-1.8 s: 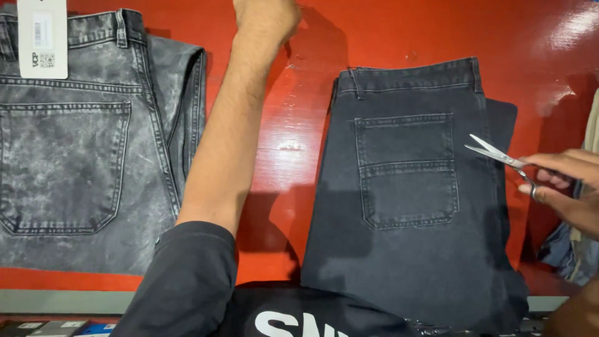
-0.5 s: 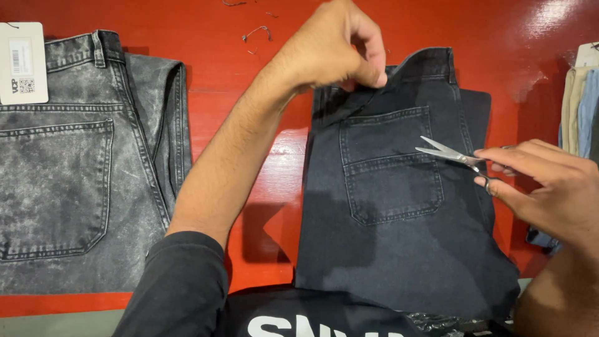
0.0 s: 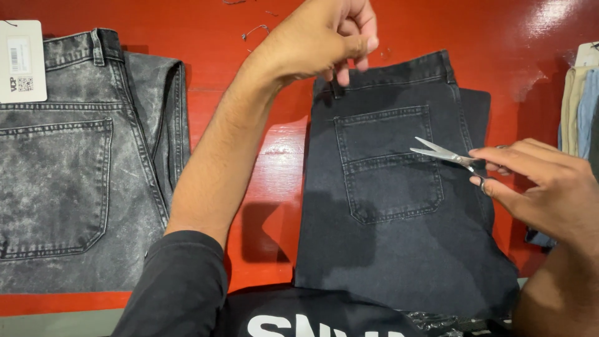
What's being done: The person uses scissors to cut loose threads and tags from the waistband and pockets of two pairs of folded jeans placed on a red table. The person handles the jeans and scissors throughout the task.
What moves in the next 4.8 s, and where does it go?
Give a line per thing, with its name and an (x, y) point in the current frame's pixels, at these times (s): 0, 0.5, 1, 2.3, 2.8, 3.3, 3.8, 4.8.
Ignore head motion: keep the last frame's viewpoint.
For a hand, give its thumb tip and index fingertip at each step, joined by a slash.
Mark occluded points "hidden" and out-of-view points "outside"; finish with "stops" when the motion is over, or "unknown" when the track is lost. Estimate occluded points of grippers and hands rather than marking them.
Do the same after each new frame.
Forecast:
silver scissors: (462, 161) (446, 164) (433, 165) (452, 70) (438, 79) (508, 73) (478, 74) (489, 61)
left hand: (368, 39)/(365, 42) (333, 79)/(339, 77) (338, 54)/(349, 59) (352, 59)/(366, 42) (352, 64)/(369, 43) (373, 55)/(368, 23) (382, 59)/(370, 27) (408, 54)/(365, 11)
right hand: (474, 177)/(472, 155) (465, 182)/(460, 159) (453, 183)/(444, 159) (484, 94)/(456, 58) (474, 94)/(450, 74) (523, 124)/(512, 87) (508, 101)/(484, 64) (526, 99)/(493, 57)

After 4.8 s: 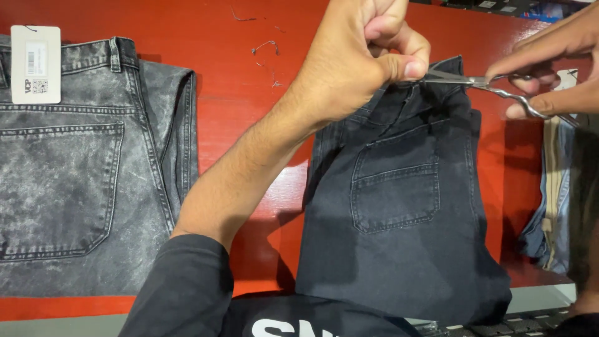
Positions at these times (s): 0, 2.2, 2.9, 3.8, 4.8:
silver scissors: (479, 82) (449, 152) (408, 118) (398, 100) (395, 115)
right hand: (512, 117)/(482, 78) (453, 182)/(451, 157) (410, 150)/(414, 128) (395, 129)/(399, 105) (420, 129)/(395, 123)

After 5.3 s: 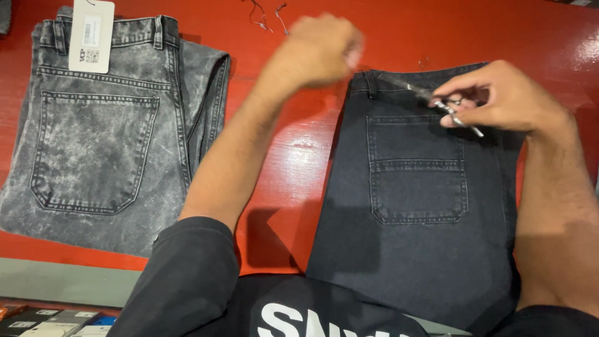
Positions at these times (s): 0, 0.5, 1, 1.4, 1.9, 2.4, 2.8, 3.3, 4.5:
silver scissors: (438, 103) (447, 90) (433, 82) (413, 92) (407, 88) (384, 78) (379, 76) (433, 40) (419, 59)
left hand: (343, 61)/(347, 69) (272, 24)/(269, 16) (365, 89)/(370, 77) (351, 63)/(359, 68) (358, 59)/(360, 63) (358, 52)/(363, 61) (358, 52)/(367, 58) (288, 21)/(291, 14) (376, 86)/(359, 74)
right hand: (449, 128)/(430, 106) (445, 120)/(441, 88) (440, 117)/(438, 91) (437, 116)/(426, 95) (437, 114)/(421, 88) (397, 111)/(413, 96) (383, 110)/(403, 100) (429, 80)/(439, 77) (419, 98)/(420, 82)

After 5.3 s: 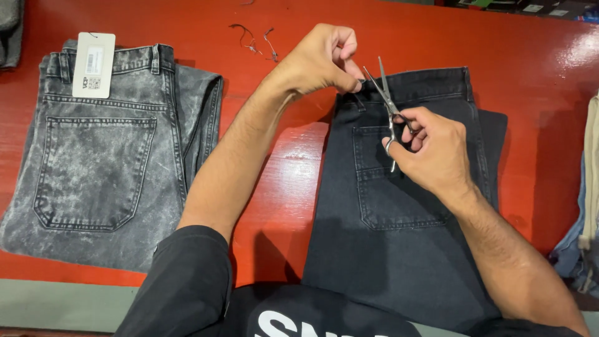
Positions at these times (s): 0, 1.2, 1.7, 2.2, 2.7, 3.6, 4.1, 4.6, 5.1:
silver scissors: (390, 107) (405, 107) (408, 109) (407, 107) (415, 106) (436, 103) (426, 122) (430, 112) (416, 111)
left hand: (354, 90)/(341, 60) (391, 93)/(359, 59) (394, 94)/(360, 60) (392, 91)/(357, 59) (388, 93)/(356, 58) (380, 95)/(377, 79) (357, 81)/(349, 66) (361, 84)/(362, 77) (370, 90)/(373, 84)
right hand: (386, 142)/(393, 125) (396, 144)/(406, 125) (399, 142)/(409, 124) (405, 142)/(415, 135) (417, 135)/(422, 127) (426, 143)/(437, 122) (445, 152)/(440, 124) (456, 145)/(444, 118) (440, 142)/(424, 120)

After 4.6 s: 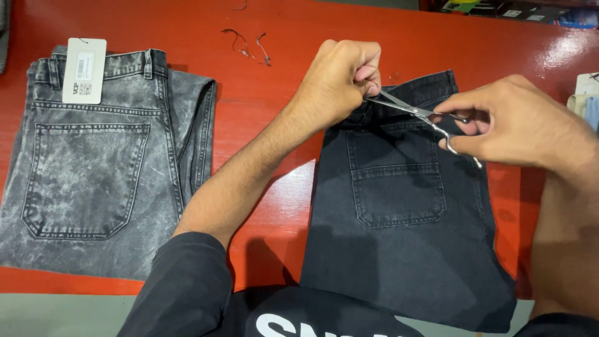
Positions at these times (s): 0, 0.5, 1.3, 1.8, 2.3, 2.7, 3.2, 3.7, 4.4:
silver scissors: (420, 113) (406, 113) (455, 102) (457, 79) (435, 85) (418, 102) (408, 101) (418, 97) (417, 114)
left hand: (354, 87)/(355, 80) (362, 93)/(365, 87) (284, 48)/(282, 37) (368, 124)/(370, 113) (355, 143)/(367, 132) (380, 144)/(375, 122) (352, 128)/(366, 116) (369, 117)/(374, 119) (356, 92)/(361, 102)
right hand: (446, 144)/(433, 118) (430, 141)/(415, 121) (450, 143)/(454, 120) (429, 111)/(439, 87) (413, 110)/(421, 99) (407, 125)/(410, 106) (405, 123)/(409, 104) (416, 123)/(419, 99) (437, 135)/(420, 112)

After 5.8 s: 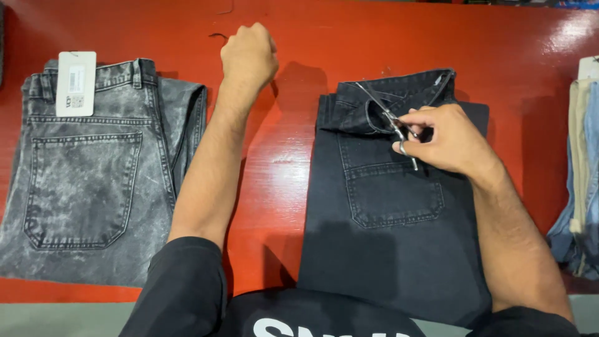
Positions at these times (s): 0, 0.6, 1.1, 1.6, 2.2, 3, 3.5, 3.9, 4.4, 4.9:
silver scissors: (393, 121) (438, 77) (441, 74) (436, 77) (431, 80) (421, 102) (419, 126) (415, 135) (420, 124) (429, 106)
left hand: (265, 54)/(269, 50) (302, 72)/(313, 52) (377, 125)/(375, 110) (380, 98)/(379, 96) (381, 99)/(374, 91) (366, 89)/(365, 95) (374, 91)/(366, 95) (368, 114)/(381, 107) (356, 89)/(368, 82) (249, 39)/(250, 25)
right hand: (397, 148)/(390, 127) (422, 116)/(418, 102) (423, 112)/(421, 95) (417, 115)/(415, 95) (412, 117)/(412, 98) (427, 135)/(426, 119) (436, 157)/(427, 141) (432, 165)/(426, 149) (432, 158)/(425, 150) (429, 140)/(436, 130)

